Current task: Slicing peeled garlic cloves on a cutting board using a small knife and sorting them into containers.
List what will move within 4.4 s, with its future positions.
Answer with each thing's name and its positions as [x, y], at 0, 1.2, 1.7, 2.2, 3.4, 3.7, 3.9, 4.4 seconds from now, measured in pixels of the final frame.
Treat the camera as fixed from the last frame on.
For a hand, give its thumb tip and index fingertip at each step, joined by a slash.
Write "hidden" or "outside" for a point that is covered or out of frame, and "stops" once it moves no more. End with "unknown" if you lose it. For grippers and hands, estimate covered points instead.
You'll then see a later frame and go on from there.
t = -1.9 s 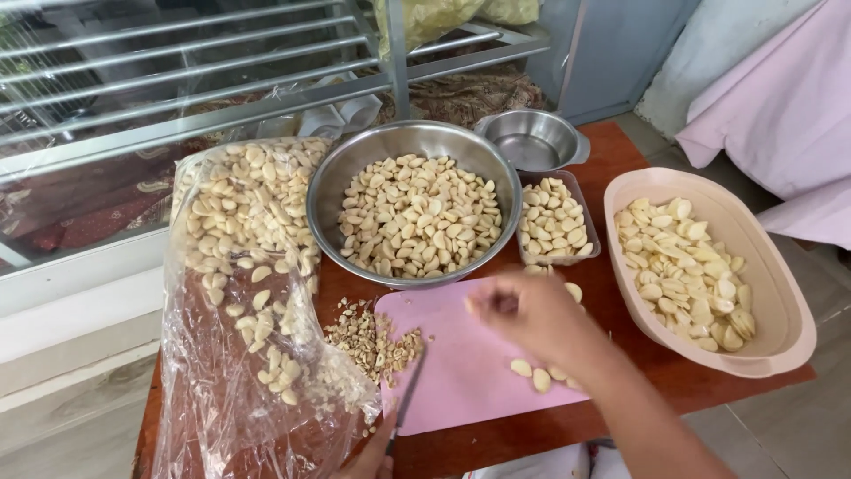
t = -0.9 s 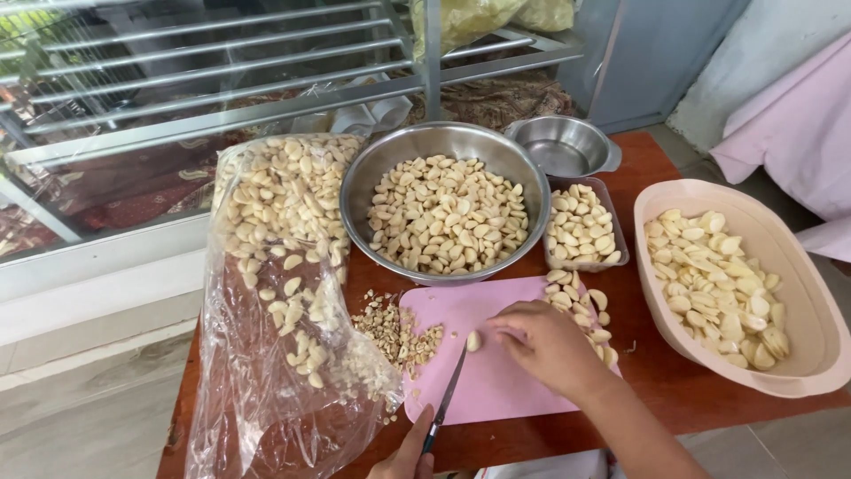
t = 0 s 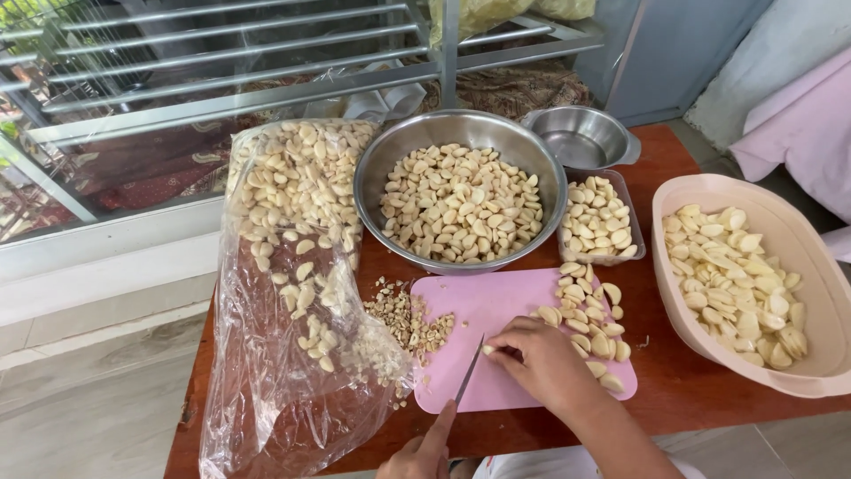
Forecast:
small knife: [464, 382] [458, 378] [429, 362] [440, 374] [455, 392] [461, 398] stops
peeled garlic clove: hidden hidden hidden [598, 344] [483, 373] stops
left hand: [460, 459]/[451, 400] [436, 449]/[447, 403] [404, 424]/[416, 376] [421, 450]/[429, 389] [455, 463]/[440, 407] [454, 462]/[442, 417] [458, 464]/[441, 420] [460, 462]/[447, 417]
right hand: [488, 358]/[484, 347] [493, 357]/[486, 352] [603, 371]/[583, 344] [601, 356]/[586, 334] [480, 381]/[475, 371] stops

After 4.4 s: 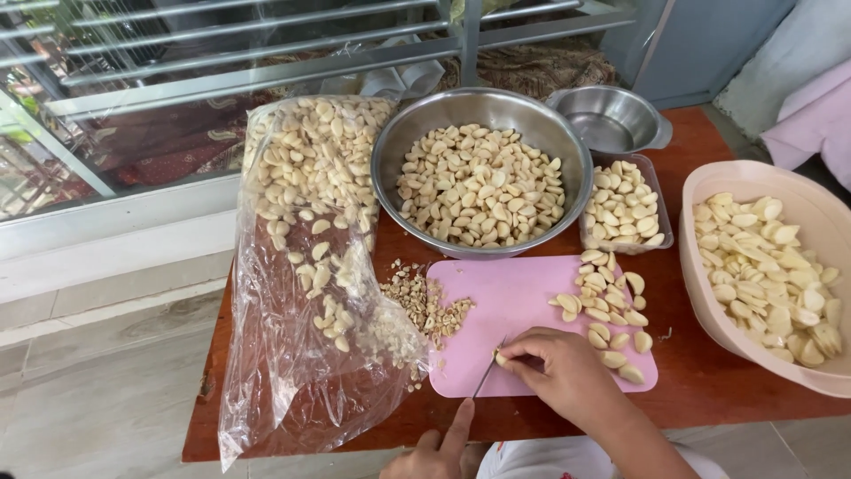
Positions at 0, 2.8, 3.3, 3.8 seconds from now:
peeled garlic clove: [501, 358] [554, 340] [538, 350] [537, 346]
left hand: [476, 444]/[464, 400] [453, 429]/[467, 386] [457, 434]/[470, 388] [459, 439]/[471, 390]
right hand: [503, 363]/[498, 356] [563, 348]/[556, 330] [540, 362]/[539, 342] [539, 358]/[536, 339]

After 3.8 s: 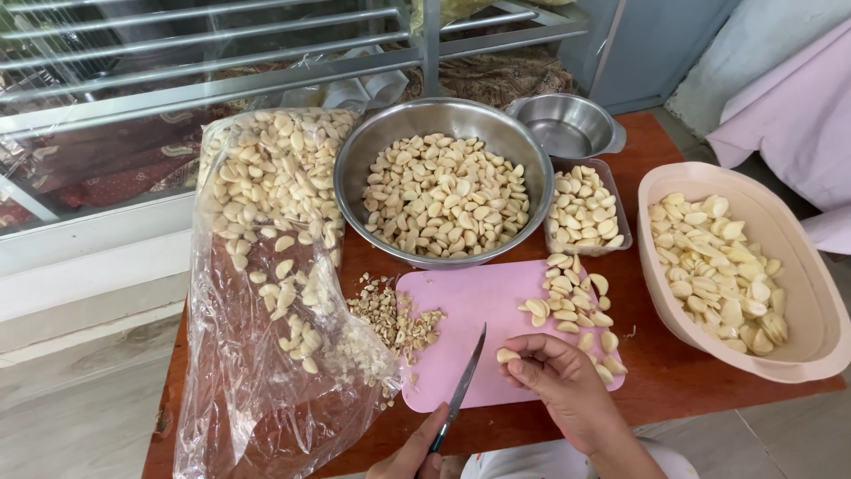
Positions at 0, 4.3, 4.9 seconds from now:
peeled garlic clove: hidden [551, 323] [484, 357]
right hand: [510, 367]/[506, 348] [561, 340]/[553, 314] [490, 366]/[484, 361]

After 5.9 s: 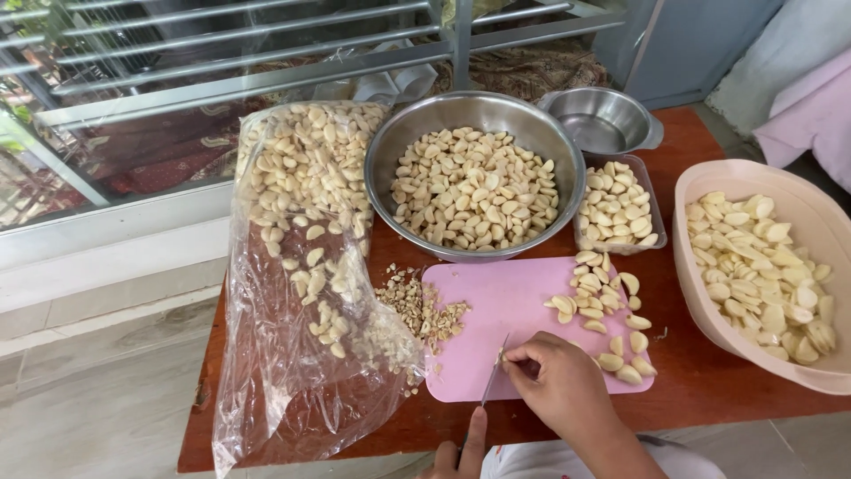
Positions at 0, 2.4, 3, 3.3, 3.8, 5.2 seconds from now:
small knife: [489, 382] [476, 375] [492, 381] [494, 378] [471, 364] [481, 380]
peeled garlic clove: hidden [579, 324] [516, 355] [517, 353] hidden hidden
left hand: [449, 456]/[478, 408] [448, 444]/[461, 398] [457, 448]/[473, 400] [459, 448]/[477, 403] [443, 423]/[457, 381] [483, 448]/[465, 401]
right hand: [509, 365]/[505, 363] [583, 338]/[576, 331] [520, 361]/[516, 353] [519, 361]/[514, 352] [550, 375]/[541, 371] [504, 361]/[504, 359]

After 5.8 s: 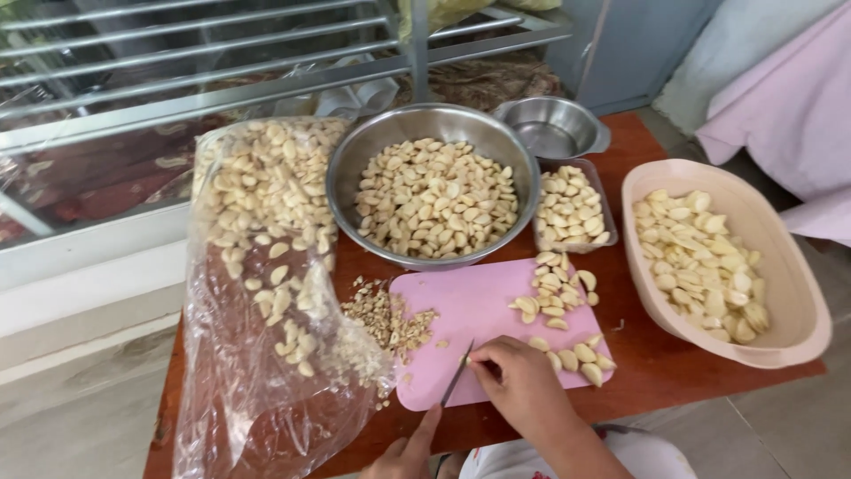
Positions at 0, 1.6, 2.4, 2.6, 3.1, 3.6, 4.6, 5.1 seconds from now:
small knife: [451, 386] [438, 371] [436, 378] [435, 383] [443, 390] [448, 391] [444, 383] [446, 378]
large peeled garlic clove: hidden [549, 298] [468, 361] [466, 363] [466, 362] [467, 362] [511, 355] [525, 357]
left hand: [440, 454]/[433, 407] [429, 449]/[428, 395] [411, 448]/[420, 397] [430, 452]/[419, 402] [431, 455]/[426, 413] [447, 463]/[432, 412] [454, 458]/[430, 399] [431, 449]/[431, 393]
right hand: [471, 364]/[471, 362] [554, 308]/[548, 286] [468, 373]/[467, 358] [472, 377]/[467, 353] [468, 372]/[463, 361] [469, 370]/[465, 361] [530, 359]/[513, 341] [536, 366]/[519, 340]

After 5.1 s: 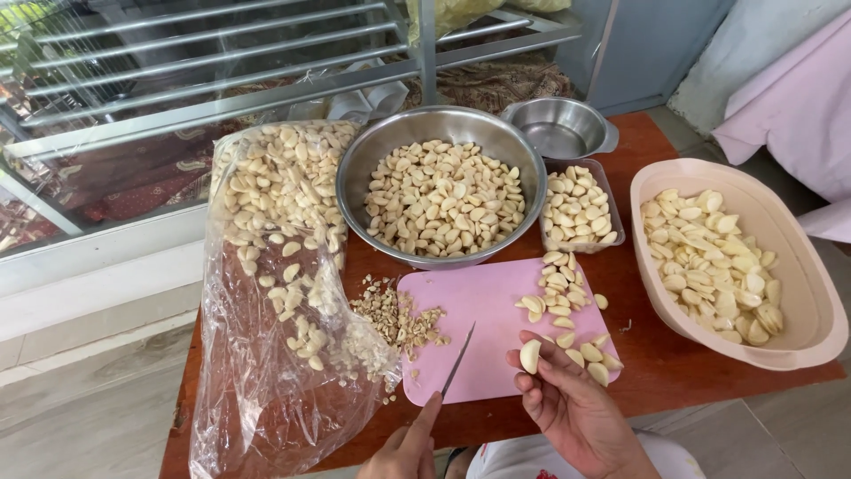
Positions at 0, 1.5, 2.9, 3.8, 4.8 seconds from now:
peeled garlic clove: hidden [526, 293] [481, 346] [511, 292] hidden
left hand: [436, 444]/[437, 389] [426, 444]/[434, 398] [447, 456]/[447, 387] [461, 441]/[435, 385] [441, 442]/[431, 397]
right hand: [541, 364]/[524, 338] [531, 304]/[520, 284] [482, 355]/[476, 345] [511, 295]/[505, 285] [527, 309]/[527, 309]

